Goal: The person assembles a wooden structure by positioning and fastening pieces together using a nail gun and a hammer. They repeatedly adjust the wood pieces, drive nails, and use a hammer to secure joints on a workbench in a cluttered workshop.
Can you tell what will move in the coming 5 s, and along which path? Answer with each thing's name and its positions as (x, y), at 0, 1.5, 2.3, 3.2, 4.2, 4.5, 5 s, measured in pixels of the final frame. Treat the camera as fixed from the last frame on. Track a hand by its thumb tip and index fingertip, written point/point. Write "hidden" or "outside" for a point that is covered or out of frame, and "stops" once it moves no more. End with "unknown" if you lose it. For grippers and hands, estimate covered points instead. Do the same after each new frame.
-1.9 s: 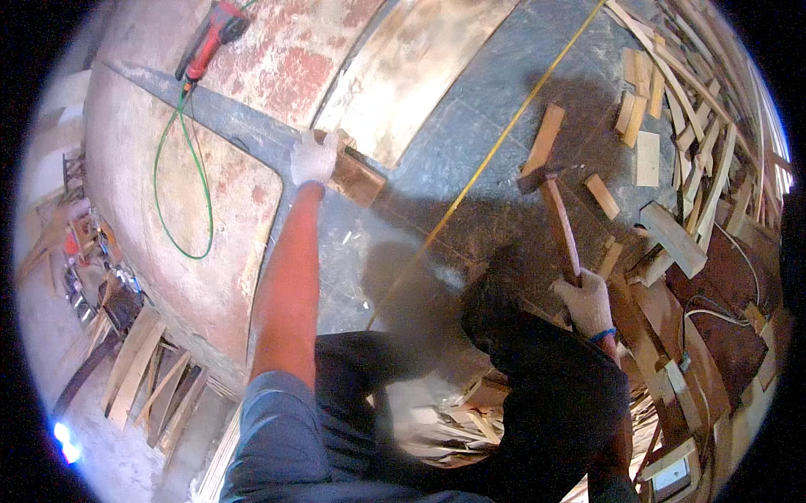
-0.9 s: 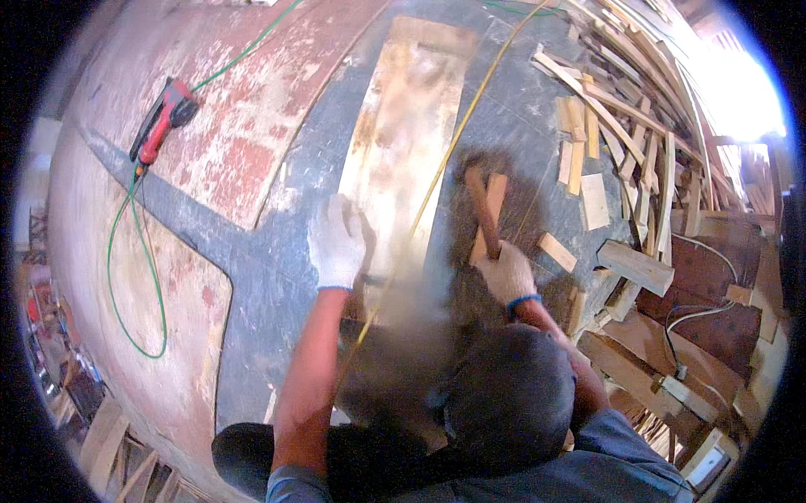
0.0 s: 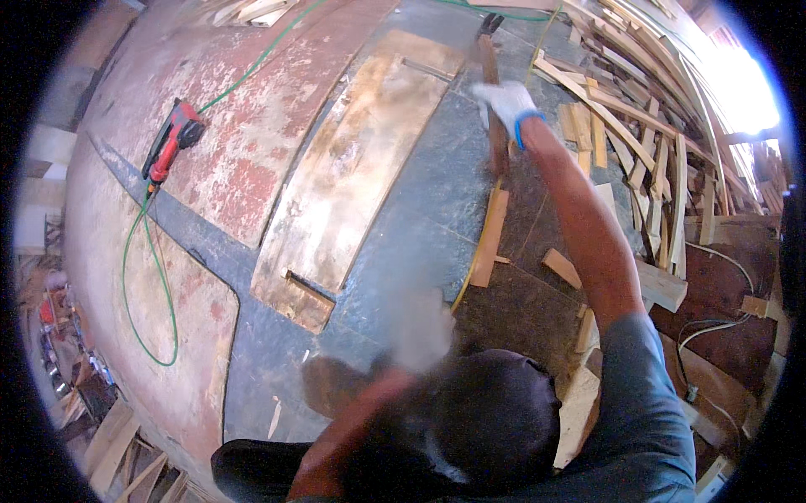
claw hammer with wooden handle: (492, 86) (489, 97) (502, 137) (459, 153) (430, 156) (404, 64) (340, 144)
weathered slotted plywood panel: (353, 170) (355, 199) (349, 204) (342, 214) (355, 189) (340, 196) (336, 196)
long yellow air hose: (491, 201) (445, 263) stops
left hand: (446, 319)/(442, 311) (367, 228)/(345, 204) (361, 229)/(340, 204) (274, 308)/(260, 309) (329, 267)/(304, 262) (322, 253)/(298, 248) (318, 251)/(298, 239)
right hand: (477, 99)/(485, 111) (473, 126)/(481, 134) (508, 185)/(516, 187) (479, 214)/(487, 215) (457, 180)/(468, 181) (408, 183)/(413, 188) (384, 222)/(401, 221)

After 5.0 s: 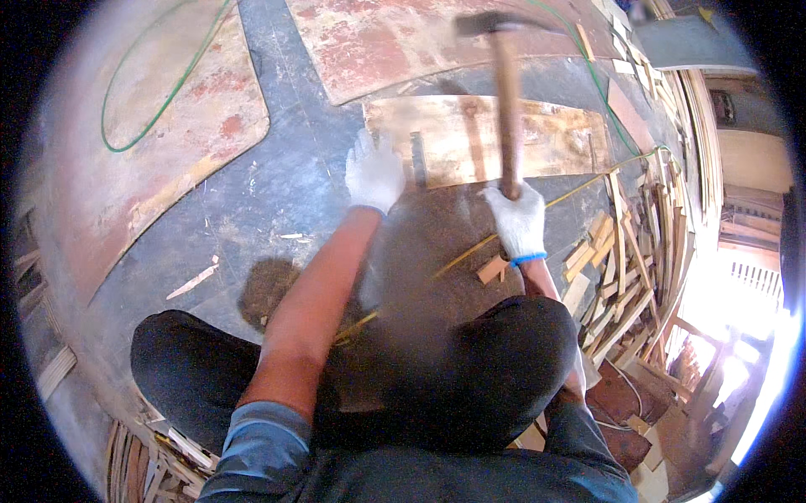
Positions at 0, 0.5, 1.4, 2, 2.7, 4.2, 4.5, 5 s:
claw hammer with wooden handle: (509, 111) (568, 197) (462, 96) (504, 171) (538, 163) (486, 214) (485, 226) (496, 283)
weathered slotted plywood panel: (489, 141) (483, 142) (491, 136) (491, 136) (491, 136) (491, 136) (491, 136) (521, 143)
left hand: (390, 156)/(381, 131) (384, 157)/(381, 133) (287, 167)/(287, 160) (289, 143)/(291, 134) (314, 140)/(323, 138) (324, 147)/(331, 148) (332, 139)/(332, 142) (411, 112)/(401, 99)
right hand: (486, 186)/(491, 194) (493, 251)/(495, 259) (457, 186)/(466, 189) (463, 217)/(466, 215) (488, 228)/(488, 237) (473, 270)/(475, 273) (475, 287)/(479, 290) (481, 360)/(479, 364)

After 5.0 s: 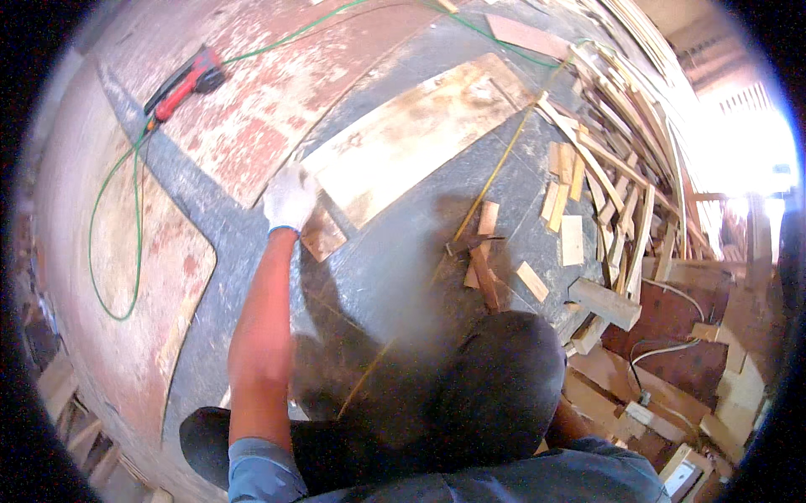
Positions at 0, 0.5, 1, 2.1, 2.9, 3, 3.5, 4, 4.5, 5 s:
claw hammer with wooden handle: (484, 274) (467, 271) (498, 297) (541, 425) outside outside hidden hidden hidden hidden
weathered slotted plywood panel: (409, 141) (430, 160) (458, 170) (467, 277) hidden hidden hidden hidden hidden hidden
left hand: (310, 176)/(298, 169) (355, 217)/(337, 226) (405, 249)/(391, 268) (366, 415)/(343, 386) unknown
right hand: (504, 354)/(506, 357) (475, 347)/(480, 351) (475, 334)/(481, 339) (499, 427)/(501, 443) outside outside unknown

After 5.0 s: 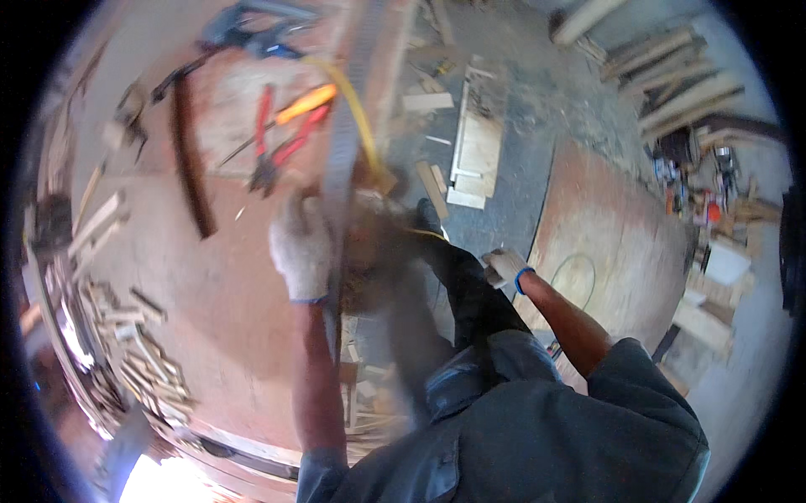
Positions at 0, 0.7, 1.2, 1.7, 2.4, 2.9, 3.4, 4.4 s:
claw hammer with wooden handle: (186, 148) (186, 148) (186, 148) (186, 148) (186, 148) (186, 148) (193, 146) (144, 238)
pale slotted plywood panel with moldy end: (480, 136) (476, 150) (466, 130) (470, 64) (220, 387) (159, 378) (166, 378) (162, 386)
black-stained slotted plywood panel: hidden hidden hidden hidden hidden (202, 328) (189, 360) (194, 364)
left hand: (307, 206)/(300, 190) (237, 273)/(220, 277) (243, 287)/(233, 288) (311, 211)/(307, 211) (273, 450)/(267, 452) (262, 435)/(250, 430) (196, 374)/(188, 371) (216, 398)/(190, 380)
right hand: (481, 262)/(483, 265) (481, 203)/(484, 205) (469, 177)/(471, 186) (485, 143)/(475, 116) (280, 400)/(291, 388) (214, 293)/(218, 283) (188, 157)/(214, 132) (171, 241)/(178, 239)

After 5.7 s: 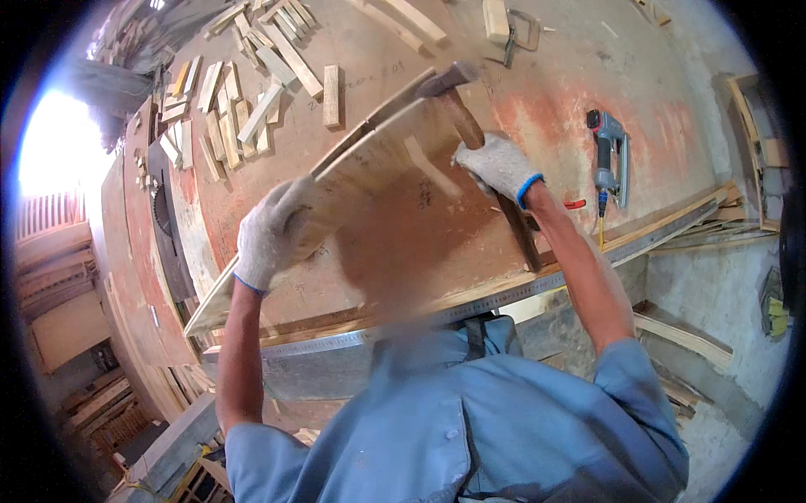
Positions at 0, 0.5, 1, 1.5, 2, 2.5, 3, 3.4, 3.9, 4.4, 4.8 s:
claw hammer with wooden handle: (481, 148) (484, 160) (538, 207) (518, 229) (449, 186) (402, 148) (392, 131) (363, 110) (354, 102) (367, 119) (344, 103)
pale slotted plywood panel with moldy end: (321, 169) (324, 188) (312, 215) (302, 237) (281, 205) (268, 211) (263, 217) (259, 194) (261, 183) (265, 194) (259, 186)
black-stained slotted plywood panel: (340, 195) (337, 207) (194, 176) (288, 222) (268, 195) (258, 201) (261, 206) (250, 175) (241, 164) (259, 184) (246, 176)
left hand: (300, 216)/(306, 184) (312, 233)/(306, 229) (108, 187)/(118, 188) (249, 295)/(256, 287) (226, 267)/(220, 272) (226, 259)/(219, 258) (226, 261)/(219, 258) (217, 230)/(211, 224) (212, 220)/(205, 218) (221, 234)/(213, 230) (214, 221)/(208, 216)
right hand: (455, 153)/(468, 165) (463, 159)/(469, 171) (520, 193)/(516, 200) (497, 220)/(496, 226) (431, 177)/(439, 193) (390, 140)/(403, 152) (397, 135)/(413, 129) (368, 119)/(381, 114) (354, 106)/(370, 101) (372, 131)/(392, 132) (348, 117)/(372, 117)

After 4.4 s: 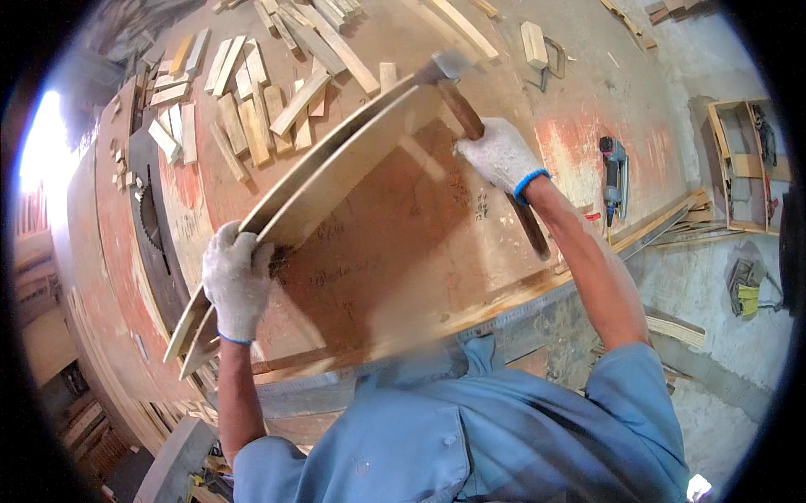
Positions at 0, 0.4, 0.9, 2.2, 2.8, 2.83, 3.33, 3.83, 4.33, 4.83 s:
claw hammer with wooden handle: (479, 133) (461, 113) (447, 113) (551, 244) (549, 235) (553, 232) (581, 198) (571, 200) (571, 189) (570, 180)
pale slotted plywood panel with moldy end: (317, 199) (308, 191) (300, 176) (352, 235) (349, 227) (353, 224) (391, 194) stops
black-stained slotted plywood panel: (287, 186) (270, 176) (266, 158) (274, 178) stops
left hand: (263, 248)/(254, 243) (250, 231)/(241, 225) (246, 223)/(236, 220) (371, 317)/(368, 291) (231, 339)/(223, 338) (236, 333)/(227, 332) (418, 228)/(408, 210) (419, 226)/(410, 209) (421, 228)/(413, 212) (429, 226)/(421, 209)
right hand: (460, 143)/(474, 146) (441, 124)/(457, 128) (427, 130)/(436, 126) (539, 242)/(540, 247) (533, 224)/(538, 229) (537, 221)/(542, 226) (572, 183)/(570, 189) (554, 188)/(555, 193) (562, 197)/(573, 193) (567, 187)/(581, 175)

